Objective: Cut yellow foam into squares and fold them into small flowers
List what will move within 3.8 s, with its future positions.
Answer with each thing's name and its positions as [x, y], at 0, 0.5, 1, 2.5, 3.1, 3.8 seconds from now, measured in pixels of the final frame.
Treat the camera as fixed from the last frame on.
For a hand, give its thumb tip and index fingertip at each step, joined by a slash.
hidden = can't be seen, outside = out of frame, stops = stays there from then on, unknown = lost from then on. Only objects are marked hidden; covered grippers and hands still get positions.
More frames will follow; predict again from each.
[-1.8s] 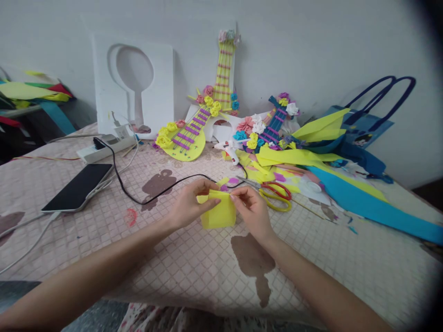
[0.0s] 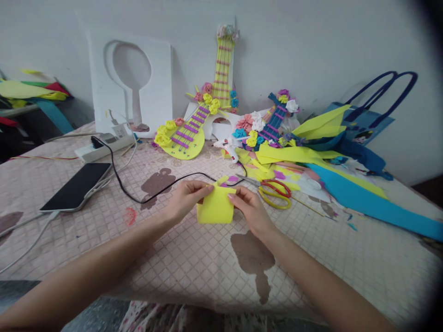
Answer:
yellow foam strip: [216, 206] [222, 198] [216, 189] [215, 187] [220, 187] [223, 186]
left hand: [215, 188]/[215, 195] [221, 196]/[217, 207] [214, 186]/[217, 190] [214, 186]/[217, 187] [218, 196]/[219, 195] [217, 199]/[219, 194]
right hand: [229, 194]/[230, 199] [237, 187]/[238, 194] [231, 192]/[232, 199] [227, 193]/[227, 197] [225, 199]/[225, 192] [226, 200]/[225, 189]

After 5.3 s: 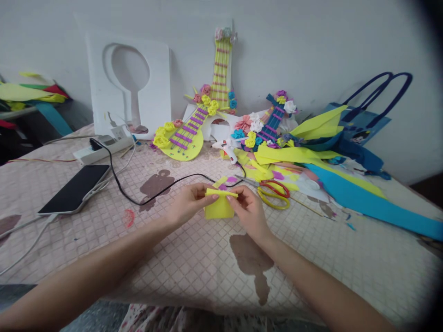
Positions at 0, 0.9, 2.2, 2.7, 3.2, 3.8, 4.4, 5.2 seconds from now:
yellow foam strip: [219, 205] [217, 205] [217, 211] [218, 214] [216, 206] [217, 197] [216, 198] [220, 195]
left hand: [219, 197]/[219, 194] [218, 195]/[217, 194] [217, 193]/[218, 200] [221, 205]/[214, 211] [217, 197]/[215, 201] [217, 198]/[219, 201] [214, 193]/[216, 195] [216, 199]/[215, 190]
right hand: [228, 196]/[229, 197] [227, 199]/[227, 194] [227, 197]/[227, 200] [225, 198]/[226, 203] [229, 194]/[227, 200] [225, 200]/[225, 197] [226, 202]/[229, 179] [227, 200]/[227, 192]

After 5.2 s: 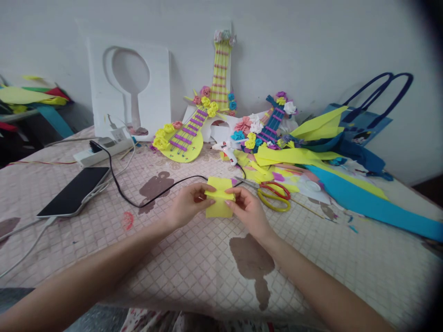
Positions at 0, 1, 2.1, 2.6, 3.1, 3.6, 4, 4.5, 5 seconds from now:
yellow foam strip: [219, 197] [216, 217] [218, 214] [216, 215] [211, 214] [208, 214] [213, 215] [217, 219] [216, 218]
left hand: [216, 202]/[214, 193] [218, 198]/[217, 202] [213, 193]/[216, 198] [216, 203]/[221, 204] [213, 200]/[214, 203] [213, 199]/[215, 200] [213, 193]/[216, 199] [218, 197]/[217, 206] [220, 201]/[216, 207]
right hand: [227, 202]/[227, 194] [224, 203]/[226, 203] [228, 197]/[230, 201] [227, 197]/[226, 201] [216, 236]/[210, 196] [219, 222]/[204, 204] [224, 222]/[210, 199] [222, 201]/[225, 202] [231, 191]/[223, 202]

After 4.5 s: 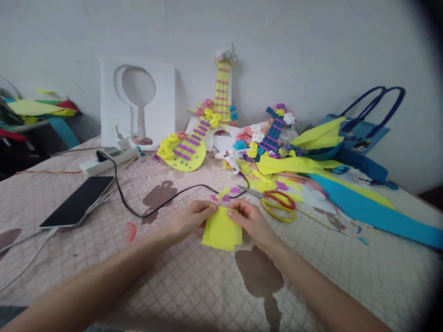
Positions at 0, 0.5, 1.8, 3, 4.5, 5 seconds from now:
yellow foam strip: [222, 230] [221, 228] [219, 217] [227, 216] [221, 212] [219, 211]
left hand: [223, 207]/[222, 217] [225, 211]/[221, 217] [216, 201]/[217, 206] [223, 221]/[228, 213] [221, 209]/[225, 213] [218, 205]/[221, 210]
right hand: [227, 211]/[230, 212] [236, 201]/[228, 212] [236, 212]/[234, 198] [233, 206]/[230, 203] [229, 209]/[230, 210] [233, 205]/[231, 207]

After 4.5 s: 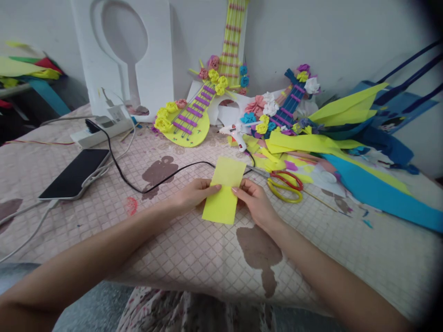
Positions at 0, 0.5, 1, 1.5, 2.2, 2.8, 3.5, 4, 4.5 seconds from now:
yellow foam strip: [224, 191] [222, 189] [216, 176] [222, 170] [222, 172] [228, 174] [226, 178] [226, 186] [227, 190]
left hand: [225, 188]/[228, 192] [221, 183]/[224, 188] [212, 173]/[218, 177] [224, 199]/[228, 187] [223, 199]/[228, 187] [231, 208]/[233, 199] [222, 185]/[229, 185] [223, 187]/[229, 186] [222, 183]/[224, 184]

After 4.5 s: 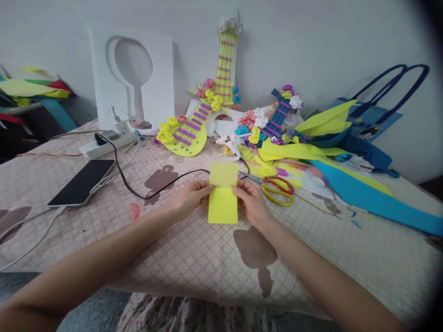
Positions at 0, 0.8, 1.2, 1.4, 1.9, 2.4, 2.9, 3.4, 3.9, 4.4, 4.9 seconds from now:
yellow foam strip: [224, 194] [223, 203] [223, 204] [222, 204] [222, 203] [223, 202] [223, 208] [223, 214] [222, 214] [223, 210] [221, 207]
left hand: [219, 188]/[221, 189] [216, 187]/[218, 185] [215, 187]/[218, 186] [215, 187]/[218, 186] [215, 187]/[217, 185] [216, 187]/[220, 187] [218, 191]/[223, 191] [226, 195]/[223, 200] [225, 192]/[221, 200] [221, 189]/[220, 197] [221, 188]/[220, 197]
right hand: [232, 189]/[235, 188] [235, 190]/[236, 187] [236, 190]/[235, 187] [236, 190]/[235, 187] [234, 190]/[233, 188] [239, 183]/[234, 185] [230, 190]/[231, 192] [227, 194]/[228, 196] [226, 194]/[228, 196] [229, 191]/[230, 196] [231, 187]/[231, 196]

